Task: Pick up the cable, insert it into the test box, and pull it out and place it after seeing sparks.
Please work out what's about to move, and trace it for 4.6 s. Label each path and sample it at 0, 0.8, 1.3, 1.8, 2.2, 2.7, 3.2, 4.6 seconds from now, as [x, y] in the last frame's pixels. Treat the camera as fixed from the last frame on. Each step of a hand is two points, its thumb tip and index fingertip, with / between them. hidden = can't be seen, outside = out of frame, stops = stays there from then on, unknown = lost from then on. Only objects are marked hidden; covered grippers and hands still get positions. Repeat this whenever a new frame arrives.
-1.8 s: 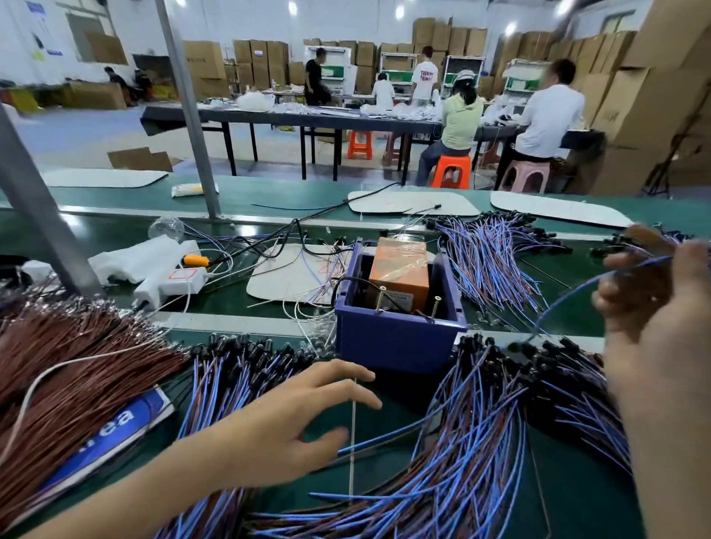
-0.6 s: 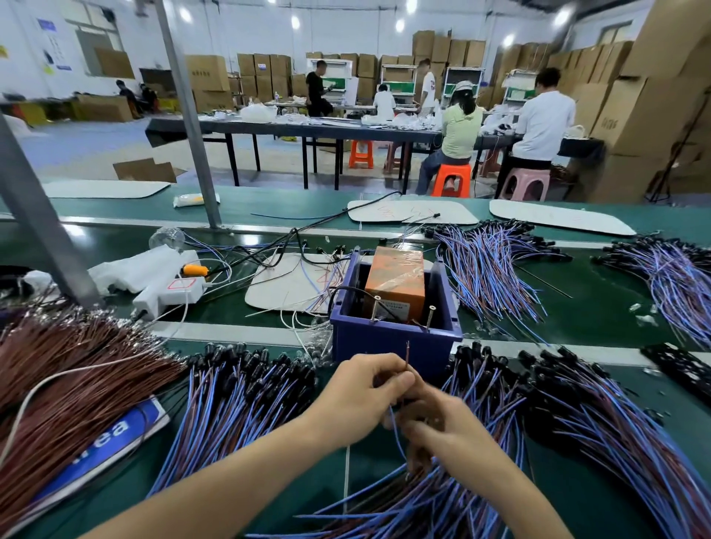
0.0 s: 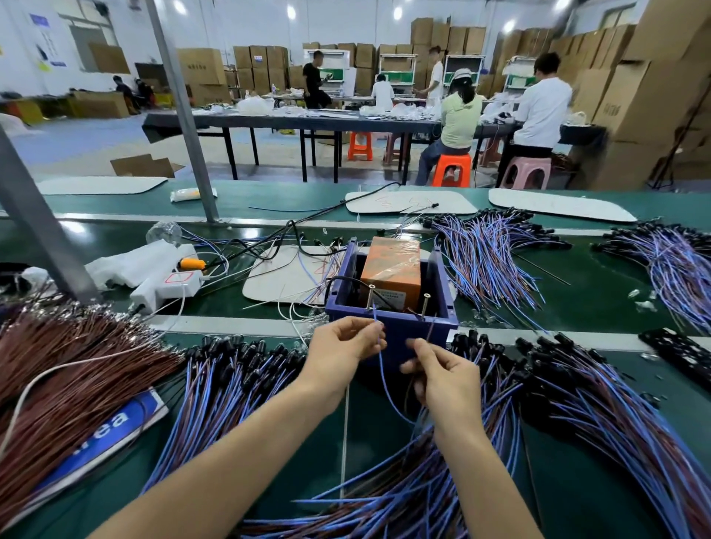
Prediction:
blue and brown cable with black lamp: [418, 422] [419, 422] [418, 424] [399, 474] [400, 460] hidden hidden hidden
blue and brown cable with black lamp: hidden hidden hidden hidden hidden [243, 458] [312, 426] [406, 427]
left hand: [381, 327]/[385, 328] [370, 327]/[376, 330] [369, 328]/[374, 332] [357, 426]/[359, 434] [286, 372]/[295, 350] [300, 403]/[287, 390] [377, 349]/[385, 340] [375, 338]/[370, 313]
right hand: [415, 339]/[402, 343] [412, 338]/[393, 343] [412, 339]/[394, 343] [355, 418]/[353, 449] [347, 411]/[347, 446] [340, 413]/[338, 430] [316, 415]/[304, 421] [385, 345]/[377, 348]

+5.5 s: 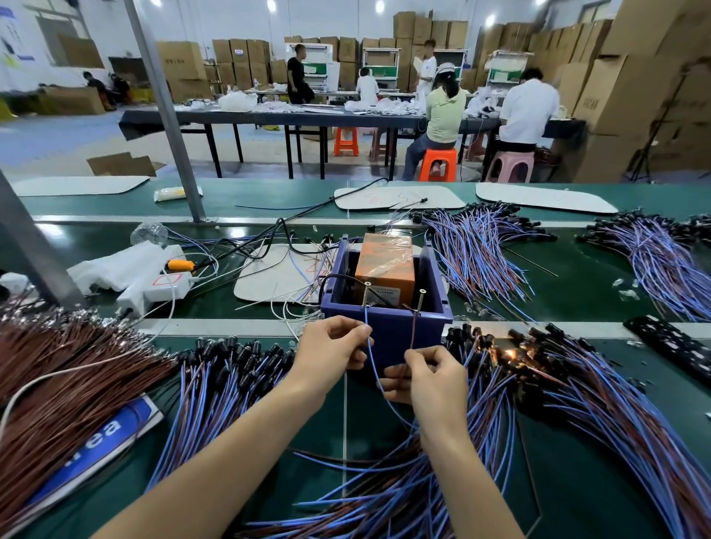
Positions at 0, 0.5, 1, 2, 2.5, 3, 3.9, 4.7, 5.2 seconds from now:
blue and brown cable with black lamp: [416, 427] [403, 466] hidden hidden hidden hidden hidden hidden hidden
blue and brown cable with black lamp: hidden hidden [258, 453] [439, 382] [407, 408] [407, 407] [414, 396] [410, 407] [410, 486]
left hand: [369, 326]/[374, 333] [279, 392]/[269, 373] [294, 387]/[305, 359] [354, 418]/[370, 430] [345, 400]/[345, 412] [377, 344]/[373, 346] [365, 319]/[369, 328] [369, 336]/[372, 348] [292, 395]/[298, 384]
right hand: [405, 353]/[400, 361] [323, 465]/[330, 475] [337, 403]/[325, 421] [483, 327]/[468, 336] [391, 356]/[383, 354] [376, 356]/[369, 353] [412, 346]/[412, 341] [398, 360]/[397, 357] [334, 480]/[325, 488]

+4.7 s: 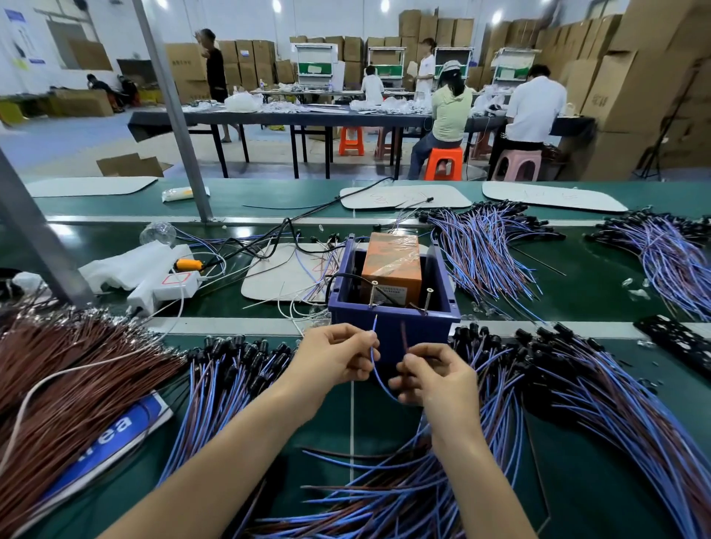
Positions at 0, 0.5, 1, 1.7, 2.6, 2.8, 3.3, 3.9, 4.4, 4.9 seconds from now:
blue and brown cable with black lamp: [418, 406] [417, 484] hidden hidden hidden hidden hidden hidden hidden hidden
blue and brown cable with black lamp: hidden hidden [265, 454] [371, 369] [402, 427] [410, 431] [415, 426] stops
left hand: [376, 335]/[379, 347] [299, 393]/[306, 382] [290, 387]/[298, 386] [291, 407]/[309, 409] [350, 425]/[362, 437] [352, 408]/[356, 425] [363, 341]/[367, 340] [382, 335]/[384, 338] stops
right hand: [405, 358]/[404, 355] [342, 478]/[333, 486] [311, 450]/[280, 443] [405, 360]/[418, 355] [346, 359]/[328, 359] [350, 370]/[334, 382] [382, 356]/[376, 362] [406, 349]/[399, 351] [413, 357]/[407, 359] [421, 362]/[414, 360]

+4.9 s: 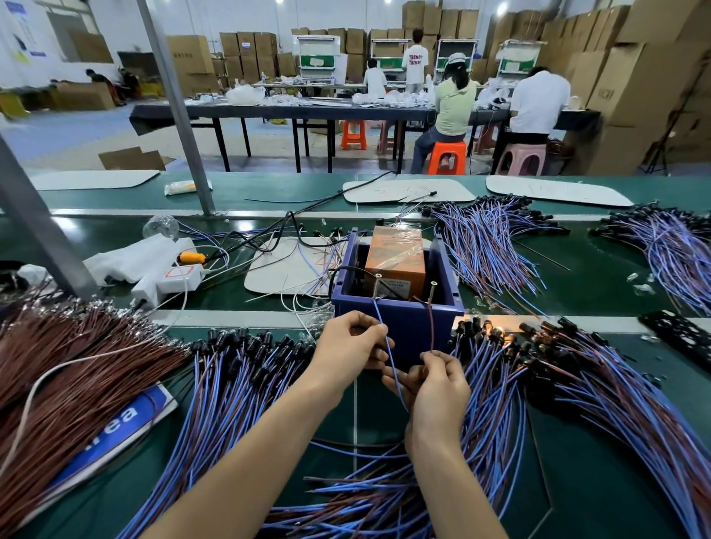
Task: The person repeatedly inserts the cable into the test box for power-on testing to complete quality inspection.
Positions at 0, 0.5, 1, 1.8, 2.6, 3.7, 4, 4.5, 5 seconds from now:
blue and brown cable with black lamp: [420, 417] [417, 435] [415, 454] hidden hidden hidden hidden hidden hidden
blue and brown cable with black lamp: hidden hidden hidden [356, 392] [428, 430] [421, 408] [411, 399] stops
left hand: [384, 327]/[384, 330] [360, 352]/[372, 354] [296, 399]/[293, 368] [331, 402]/[340, 399] [329, 405]/[330, 415] [311, 368]/[311, 318] [314, 370]/[317, 324] stops
right hand: [424, 355]/[418, 353] [409, 363]/[395, 375] [317, 445]/[323, 459] [405, 357]/[387, 363] [464, 342]/[484, 370] [408, 332]/[416, 332] [397, 327]/[398, 321] [401, 328]/[417, 328] [397, 328]/[406, 326]

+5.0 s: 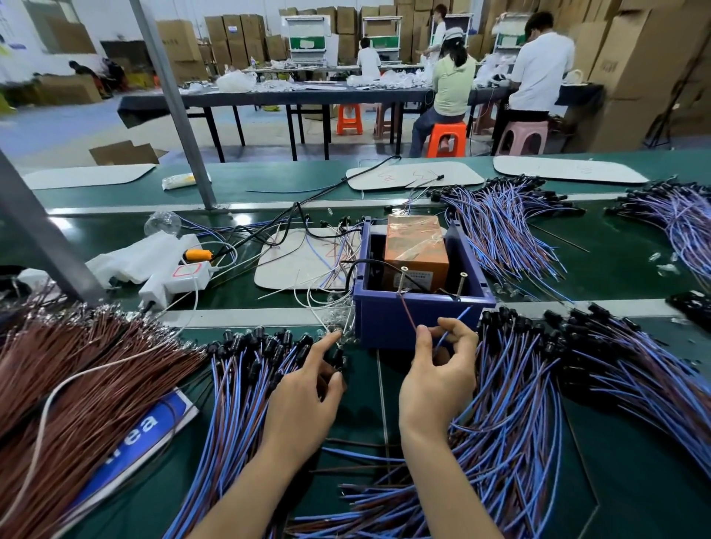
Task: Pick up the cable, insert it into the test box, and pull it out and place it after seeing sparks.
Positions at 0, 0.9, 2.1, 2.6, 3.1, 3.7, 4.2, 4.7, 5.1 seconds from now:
blue and brown cable with black lamp: [441, 396] [444, 392] [442, 388] [442, 389] [442, 387] [442, 394] [442, 400] [443, 401] [443, 456]
left hand: [339, 371]/[340, 326] [340, 371]/[341, 326] [339, 372]/[342, 326] [340, 370]/[343, 325] [395, 319]/[406, 322] [408, 317]/[418, 320] [401, 301]/[418, 311] [400, 301]/[420, 312] [281, 394]/[315, 384]
right hand: [425, 324]/[437, 322] [429, 323]/[432, 319] [412, 317]/[414, 318] [411, 315]/[412, 319] [411, 320]/[413, 322] [454, 332]/[463, 305] [463, 317]/[460, 305] [463, 318]/[457, 308] [417, 440]/[394, 457]

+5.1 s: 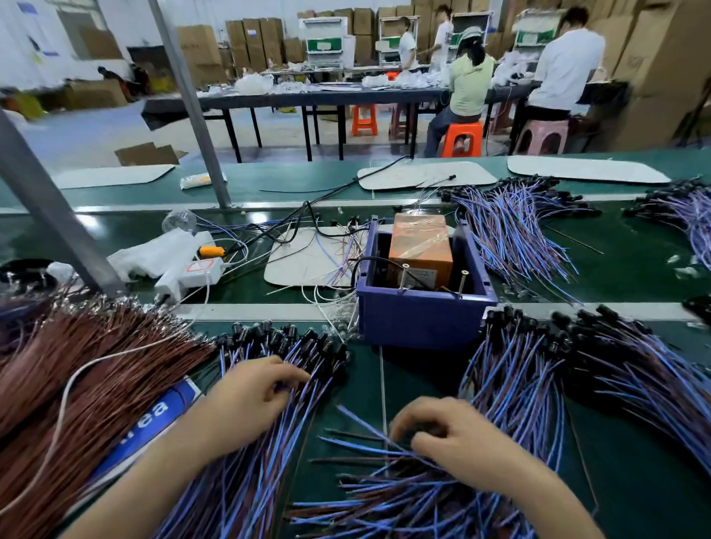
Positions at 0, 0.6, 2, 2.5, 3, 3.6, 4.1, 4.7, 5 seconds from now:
blue and brown cable with black lamp: hidden [265, 437] [442, 391] [456, 394] [459, 390] [461, 384] [463, 384] [443, 443] [440, 463]
left hand: [284, 385]/[317, 377] [289, 367]/[300, 329] [397, 370]/[410, 360] [420, 326]/[420, 321] [406, 312]/[409, 316] [398, 312]/[405, 317] [399, 310]/[404, 316] [355, 441]/[369, 442] [312, 383]/[314, 363]
right hand: [415, 434]/[390, 449] [389, 408]/[364, 410] [389, 347]/[379, 326] [422, 333]/[413, 333] [457, 325]/[456, 318] [464, 323]/[461, 311] [471, 321]/[466, 308] [394, 404]/[383, 414] [377, 455]/[367, 456]

